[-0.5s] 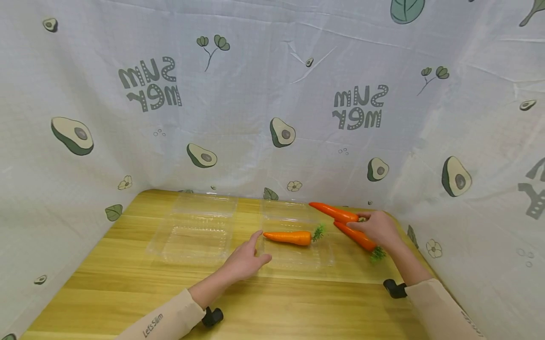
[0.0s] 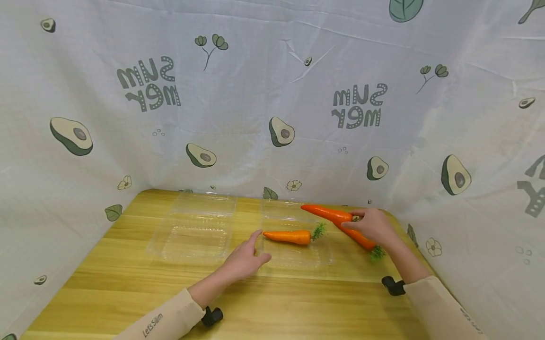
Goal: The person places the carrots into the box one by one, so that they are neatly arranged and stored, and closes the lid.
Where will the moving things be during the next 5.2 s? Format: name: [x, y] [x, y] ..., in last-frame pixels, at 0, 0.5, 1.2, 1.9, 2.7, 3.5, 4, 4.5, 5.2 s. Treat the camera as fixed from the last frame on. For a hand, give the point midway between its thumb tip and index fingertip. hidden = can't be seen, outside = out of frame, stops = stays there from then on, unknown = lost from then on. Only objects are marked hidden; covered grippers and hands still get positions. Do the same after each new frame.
orange carrot with green leaves: [330, 213] [323, 219] [314, 227] [306, 234] [298, 242] [294, 246] [292, 249] stops
right hand: [356, 222] [351, 224] [342, 230] [334, 236] [324, 243] [320, 249] [319, 253] stops

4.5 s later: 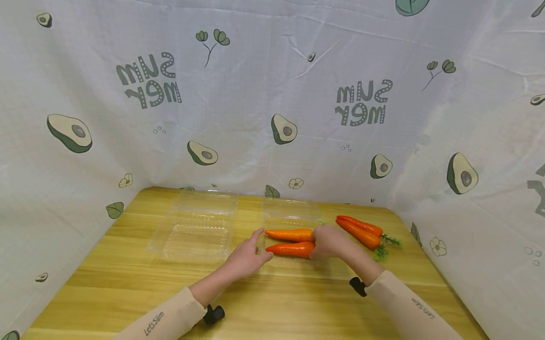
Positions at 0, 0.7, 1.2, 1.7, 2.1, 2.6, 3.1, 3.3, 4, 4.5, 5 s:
left hand: [278, 242] [278, 242] [279, 242] [280, 243] [279, 243] [265, 241] [240, 237] [227, 234] [185, 231] [171, 230] [165, 232]
right hand: [326, 256] [323, 254] [316, 248] [315, 246] [315, 244] [314, 242] [317, 238] [319, 236] [327, 231] [330, 229] [336, 227]

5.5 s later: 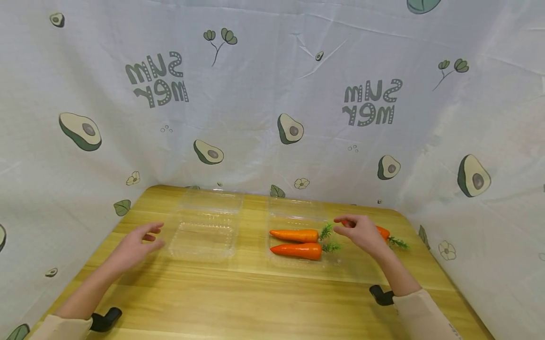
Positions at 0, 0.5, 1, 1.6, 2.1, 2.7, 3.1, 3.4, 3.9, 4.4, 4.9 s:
right hand: [344, 226] [354, 222] [366, 223] [377, 228] [385, 233] [389, 238] [390, 240] stops

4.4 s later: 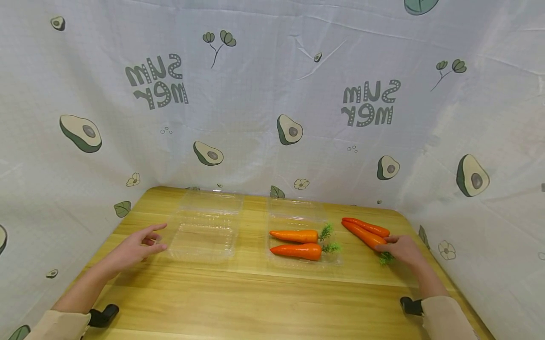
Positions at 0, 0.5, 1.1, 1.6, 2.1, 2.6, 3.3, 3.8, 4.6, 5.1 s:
orange carrot with green leaves: [366, 236] [365, 233] [360, 225] [349, 214] [329, 205] [304, 202] [279, 202] [266, 202] [245, 208] [234, 214]
right hand: [392, 244] [393, 242] [387, 232] [375, 221] [354, 210] [329, 206] [303, 205] [290, 206] [269, 210] [257, 215]

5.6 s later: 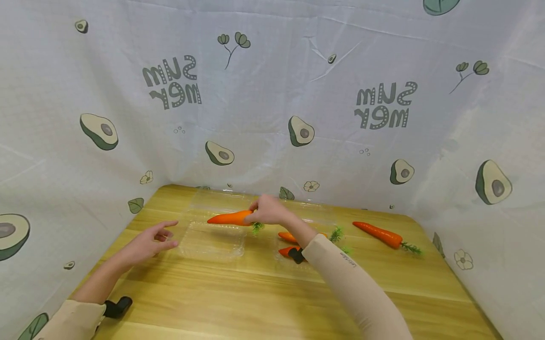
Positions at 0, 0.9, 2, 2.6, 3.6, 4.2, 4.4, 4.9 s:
orange carrot with green leaves: [232, 219] [224, 223] [217, 229] stops
right hand: [256, 223] [248, 226] [243, 231] [243, 229] [243, 224] [245, 221] [251, 219] [274, 215]

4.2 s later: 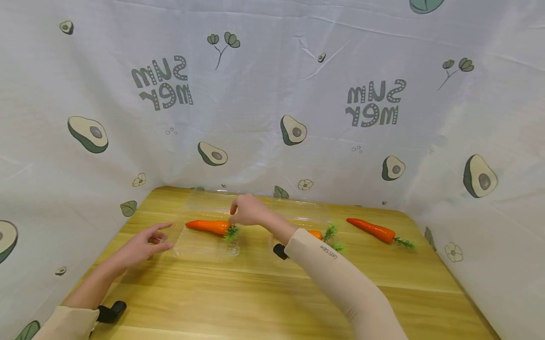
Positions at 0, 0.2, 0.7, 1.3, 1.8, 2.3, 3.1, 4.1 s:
right hand: [239, 221] [246, 219] [268, 214] [302, 208] [324, 202] [345, 203] [371, 210] [389, 220]

